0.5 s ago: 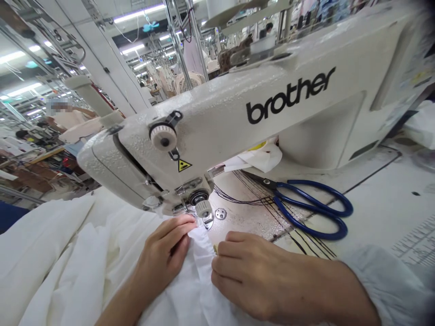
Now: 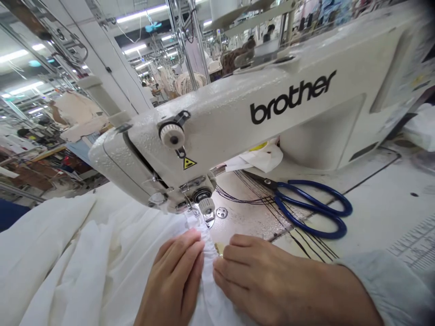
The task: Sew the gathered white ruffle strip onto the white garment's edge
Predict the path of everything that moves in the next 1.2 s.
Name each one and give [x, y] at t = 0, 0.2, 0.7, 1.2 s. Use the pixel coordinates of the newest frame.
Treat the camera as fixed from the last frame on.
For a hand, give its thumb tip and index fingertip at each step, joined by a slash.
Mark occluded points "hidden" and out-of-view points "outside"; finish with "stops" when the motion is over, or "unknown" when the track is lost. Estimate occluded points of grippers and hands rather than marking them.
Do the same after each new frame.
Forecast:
white garment: [99, 258] [96, 260] [93, 259] [86, 265]
left hand: [195, 259]/[206, 244] [196, 258]/[205, 245] [194, 243]/[203, 234] [194, 242]/[205, 236]
right hand: [224, 280]/[225, 285] [223, 275]/[225, 283] [212, 253]/[209, 253] [212, 251]/[209, 252]

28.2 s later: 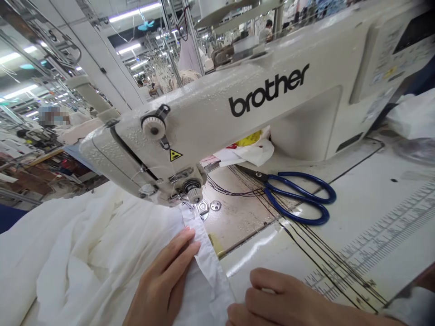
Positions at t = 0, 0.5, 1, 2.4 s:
gathered white ruffle strip: [209, 263] [205, 255] [205, 257] [201, 252]
left hand: [186, 264]/[200, 244] [181, 241]/[196, 227] [187, 251]/[199, 235] [183, 240]/[196, 231]

